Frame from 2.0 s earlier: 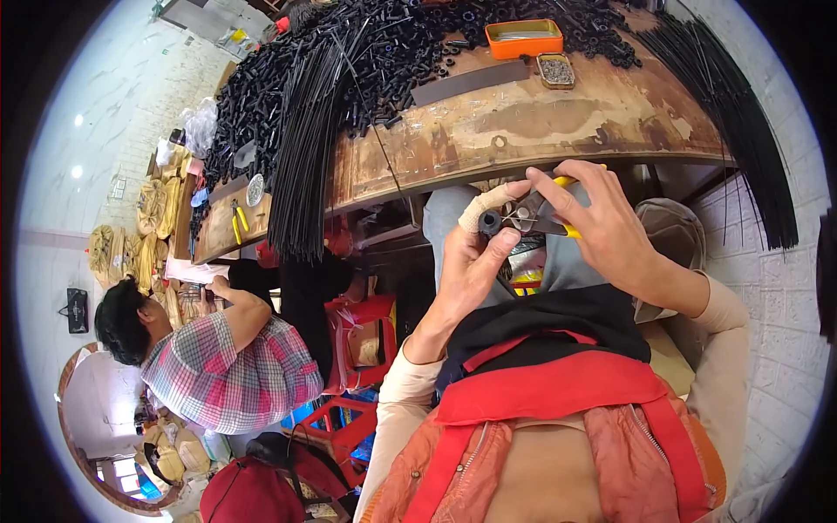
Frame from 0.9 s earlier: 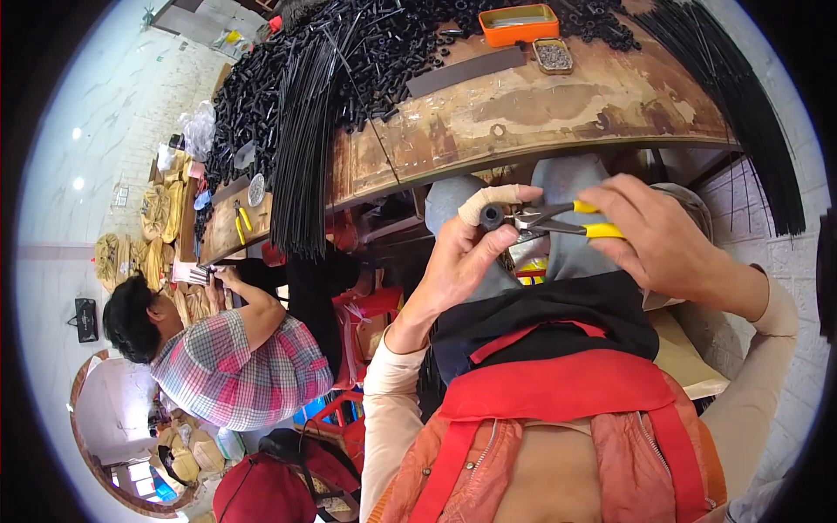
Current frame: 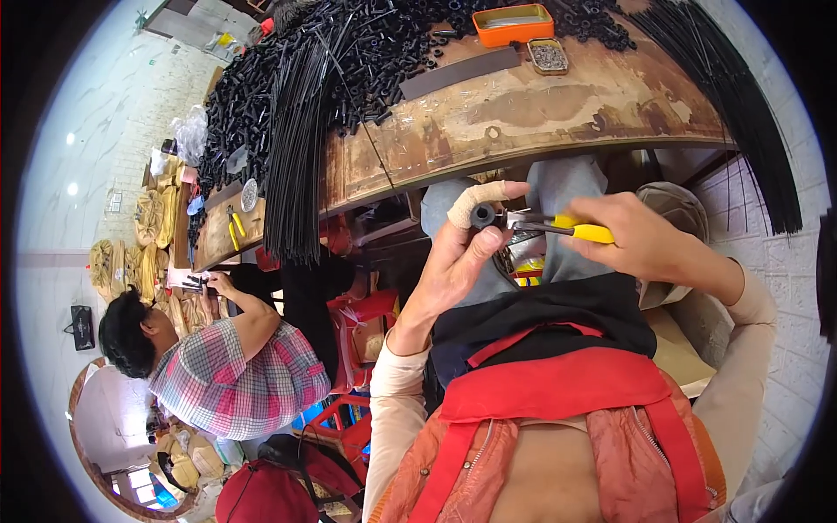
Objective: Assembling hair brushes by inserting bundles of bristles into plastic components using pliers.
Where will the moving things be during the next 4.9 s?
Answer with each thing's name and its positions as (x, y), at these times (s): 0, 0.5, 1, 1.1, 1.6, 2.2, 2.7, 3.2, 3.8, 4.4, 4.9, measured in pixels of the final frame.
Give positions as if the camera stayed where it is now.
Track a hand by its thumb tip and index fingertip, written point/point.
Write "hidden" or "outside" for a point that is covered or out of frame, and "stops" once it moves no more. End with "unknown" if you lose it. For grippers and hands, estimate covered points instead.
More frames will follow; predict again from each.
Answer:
yellow-handled pliers: (556, 228) (560, 231) (544, 70) (538, 66) (540, 27) (568, 30) (576, 72) (585, 120) (580, 160) (578, 125) (573, 143)
black rib bundle with plastic hub: (488, 222) (491, 224) (468, 182) (481, 182) (485, 194) (484, 229) (495, 217) (519, 207) (498, 217) (494, 210) (502, 217)
left hand: (503, 229)/(515, 194) (508, 229)/(510, 216) (476, 170)/(484, 152) (488, 171)/(496, 152) (498, 185)/(503, 161) (501, 219)/(507, 190) (494, 200)/(501, 162) (507, 178)/(531, 151) (483, 190)/(513, 159) (479, 183)/(505, 156) (488, 188)/(521, 161)
right hand: (575, 239)/(568, 205) (570, 255)/(584, 262) (572, 78)/(560, 68) (562, 66)/(555, 60) (547, 45)/(551, 42) (547, 43)/(538, 42) (556, 89)/(547, 95) (562, 157)/(555, 158) (543, 161)/(543, 151) (540, 168)/(537, 162) (540, 187)/(537, 175)

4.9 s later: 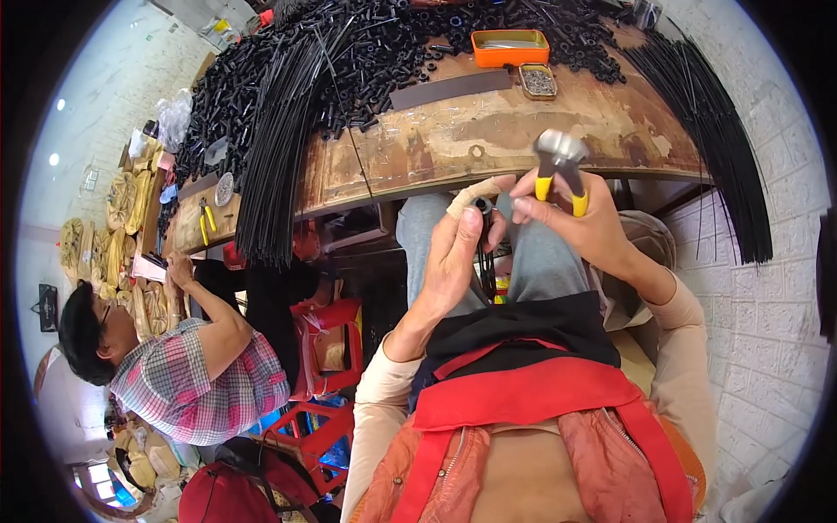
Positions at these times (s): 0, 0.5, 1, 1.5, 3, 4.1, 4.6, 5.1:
yellow-handled pliers: (560, 170) (541, 172) (542, 175) (538, 210) (579, 260) (623, 118) (615, 119) (642, 137)
black rib bundle with plastic hub: (484, 235) (480, 236) (482, 239) (460, 231) (497, 243) hidden hidden hidden
left hand: (474, 206)/(506, 183) (462, 208)/(498, 180) (471, 212)/(499, 180) (438, 194)/(481, 171) (492, 223)/(525, 230) unknown
right hand: (523, 209)/(521, 198) (504, 211)/(502, 212) (504, 214)/(502, 215) (538, 226)/(540, 224) (575, 271)/(573, 270) (628, 120)/(628, 107) (626, 139)/(624, 126) (701, 135)/(705, 131)

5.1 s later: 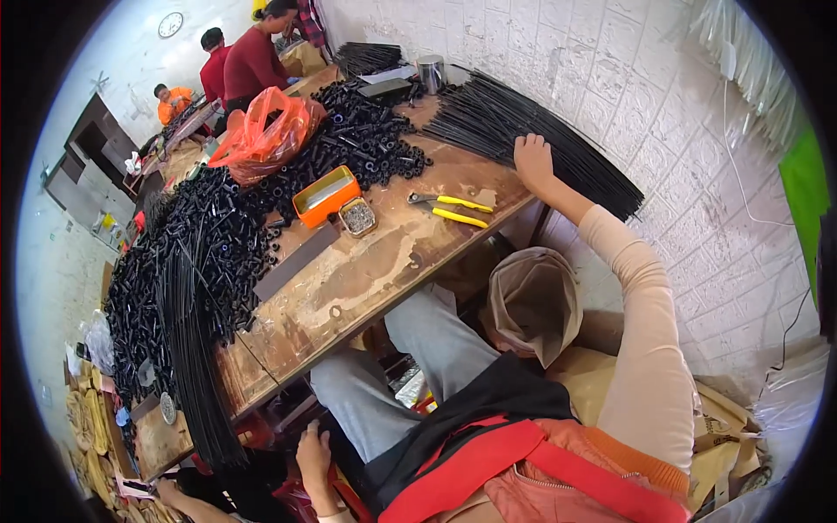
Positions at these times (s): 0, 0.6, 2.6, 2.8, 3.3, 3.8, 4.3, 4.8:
bundle of thin black ribs: hidden hidden (330, 230) (326, 244) (327, 308) (313, 301) (288, 317) (327, 293)
left hand: (327, 435)/(318, 423) (382, 424)/(381, 401) (334, 256)/(348, 250) (334, 268)/(348, 258) (323, 338)/(358, 308) (305, 314)/(346, 292) (323, 346)/(322, 310) (354, 318)/(357, 289)
right hand: (521, 153)/(523, 146) (521, 137)/(529, 135) (431, 137)/(436, 144) (336, 205)/(345, 212) (239, 130)/(228, 172) (264, 218)/(249, 247) (489, 121)/(495, 121) (517, 132)/(519, 130)

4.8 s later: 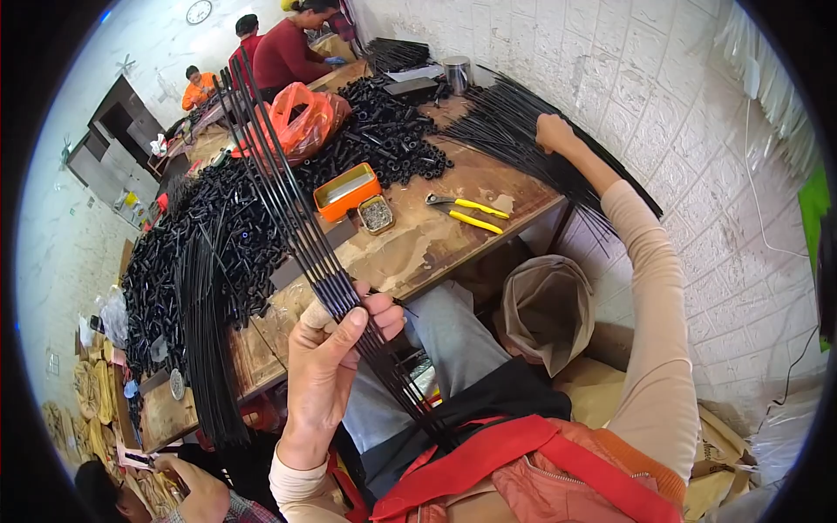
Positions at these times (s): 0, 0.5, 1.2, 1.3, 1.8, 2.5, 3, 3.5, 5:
bundle of thin black ribs: (335, 288) (305, 288) (290, 337) (293, 343) (311, 311) (315, 297) (294, 283) (298, 292) (300, 309)
left hand: (358, 313)/(364, 286) (318, 291)/(325, 265) (309, 355)/(314, 332) (304, 360)/(321, 337) (280, 315)/(319, 297) (302, 322)/(300, 304) (311, 329)/(305, 308) (315, 314)/(311, 293) (292, 295)/(291, 280)
right hand: (542, 139)/(544, 137) (442, 90)/(435, 83) (265, 299)/(247, 255) (256, 288)/(239, 269) (316, 352)/(307, 346) (347, 339)/(338, 334) (350, 188)/(348, 183) (317, 217)/(317, 211) (339, 274)/(289, 274)

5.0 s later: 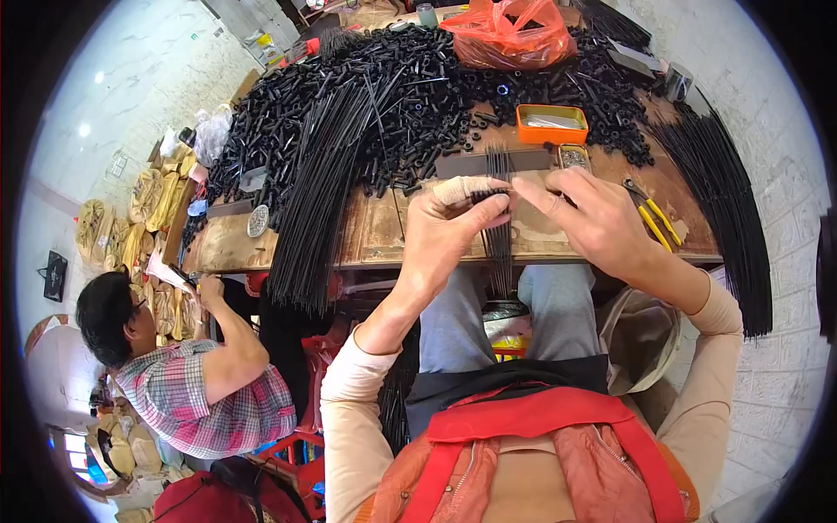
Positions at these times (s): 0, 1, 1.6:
thin silver wire: (536, 192) (504, 192) (468, 241)
left hand: (498, 200)/(504, 185) (496, 210)/(501, 196) (509, 273)/(519, 222)
right hand: (564, 211)/(524, 182) (556, 208)/(524, 183) (558, 135)/(554, 131)

